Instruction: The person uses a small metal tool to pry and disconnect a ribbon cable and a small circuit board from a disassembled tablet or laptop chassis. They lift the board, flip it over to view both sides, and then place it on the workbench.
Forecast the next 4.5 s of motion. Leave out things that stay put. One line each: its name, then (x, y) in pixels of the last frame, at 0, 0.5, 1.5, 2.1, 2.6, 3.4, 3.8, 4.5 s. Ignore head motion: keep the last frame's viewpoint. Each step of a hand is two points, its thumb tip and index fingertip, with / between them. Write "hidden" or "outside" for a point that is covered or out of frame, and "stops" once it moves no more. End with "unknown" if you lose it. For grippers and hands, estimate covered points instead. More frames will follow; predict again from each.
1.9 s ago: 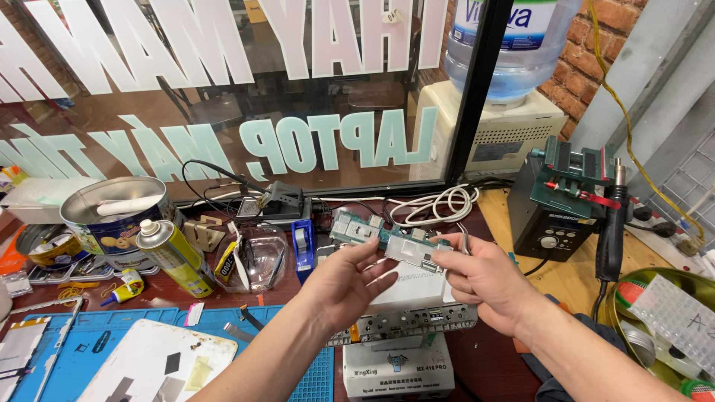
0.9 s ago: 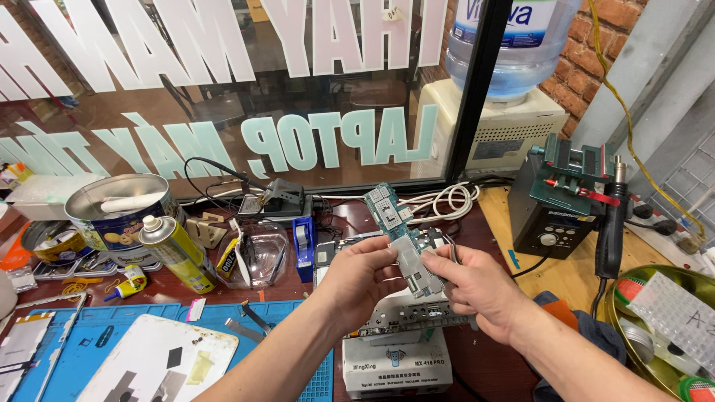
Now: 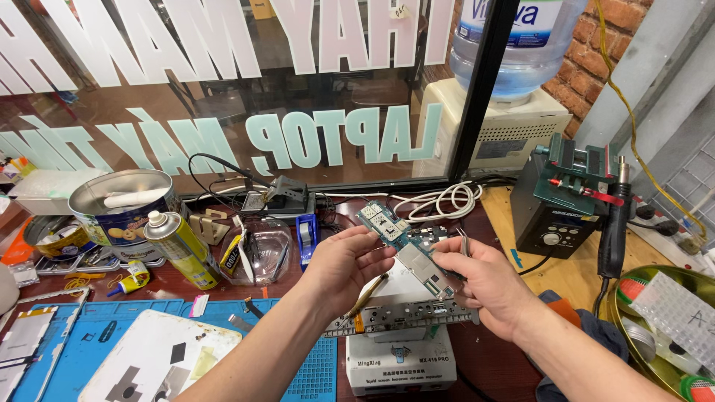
teal circuit board: (407, 248) (407, 251) (402, 241) (400, 237) (405, 240) (403, 240) (401, 244) (393, 234)
metal tweezers: (465, 247) (463, 244) (465, 241) (481, 239) (489, 235) (480, 265) (474, 272) (476, 243)
left hand: (372, 233)/(378, 231) (360, 222)/(367, 229) (366, 222)/(365, 224) (361, 223)/(356, 228) (351, 222)/(356, 228) (346, 228)/(352, 234) (345, 225)/(350, 232) (336, 219)/(348, 225)
right hand: (440, 255)/(435, 255) (437, 255)/(432, 253) (439, 247)/(432, 248) (454, 243)/(450, 248) (464, 235)/(462, 242) (468, 222)/(459, 253) (461, 235)/(446, 260) (451, 238)/(444, 249)

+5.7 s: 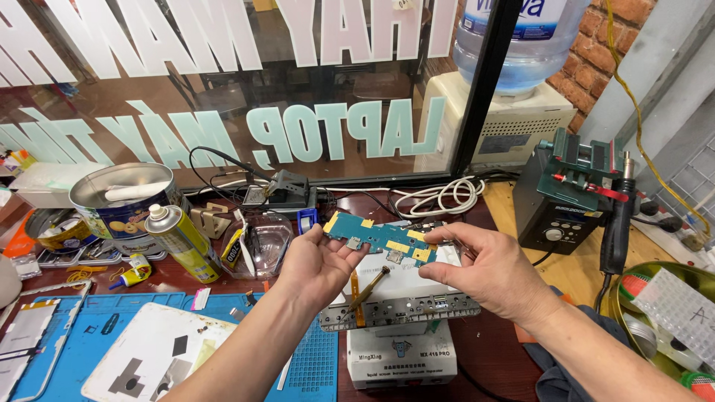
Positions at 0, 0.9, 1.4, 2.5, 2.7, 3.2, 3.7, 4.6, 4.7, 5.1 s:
teal circuit board: (381, 238) (393, 235) (387, 233) (313, 252) (269, 285) (218, 304) (189, 311) (87, 321) stops
metal tweezers: (460, 248) (466, 240) (456, 242) (463, 244) (442, 251) (434, 256) (439, 266) (441, 266) (438, 262) (456, 252)
opened tablet chassis with orange ribbon cable: (399, 279) (399, 279) (399, 279) (399, 279) (399, 279) (399, 279) (399, 279) (399, 279) (399, 279) (409, 237)
left hand: (314, 223)/(344, 221) (390, 239)/(378, 233) (403, 250)/(398, 247) (319, 262)/(313, 256) (279, 301)/(281, 291) (218, 330)/(218, 314) (172, 324)/(175, 316) (324, 269)/(325, 266) (331, 262)/(332, 259) (342, 243)/(327, 219)
right hand: (422, 272)/(428, 244) (438, 254)/(438, 248) (426, 252)/(426, 249) (443, 252)/(443, 263) (424, 262)/(422, 271) (410, 267)/(412, 279) (421, 276)/(420, 284) (426, 275)/(420, 273) (429, 271)/(422, 268) (444, 256)/(443, 263)

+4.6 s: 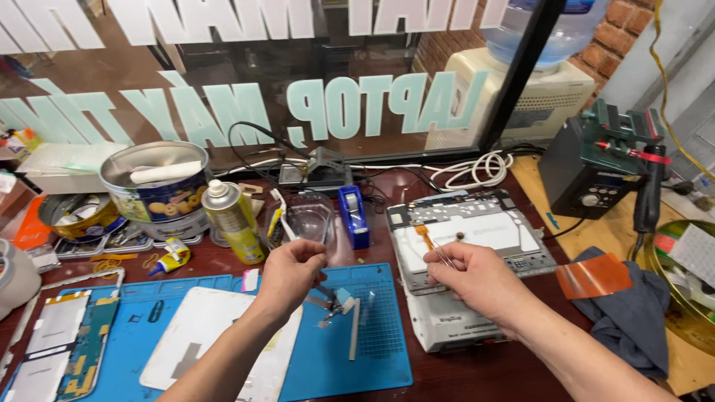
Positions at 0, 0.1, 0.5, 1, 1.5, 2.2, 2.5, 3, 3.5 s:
metal tweezers: (447, 259) (445, 255) (464, 244) (458, 259) (461, 264) (435, 203) (435, 202) (425, 196) (406, 206)
opened tablet chassis with orange ribbon cable: (469, 237) (469, 237) (399, 243) (394, 248) (392, 249) (378, 240) (375, 237) (376, 236) (374, 242)
left hand: (323, 257)/(325, 253) (331, 250)/(333, 246) (343, 230)/(328, 204) (347, 233)/(328, 213) (348, 238)/(329, 217) (335, 244)/(341, 245) (336, 243)/(342, 246) (332, 243)/(336, 245) (333, 249)/(339, 249)
right hand: (430, 268)/(424, 266) (434, 264)/(426, 260) (452, 249)/(450, 255) (446, 269)/(442, 268) (445, 275)/(445, 277) (428, 215)/(426, 204) (431, 214)/(425, 205) (420, 210)/(424, 203) (403, 215)/(405, 211)

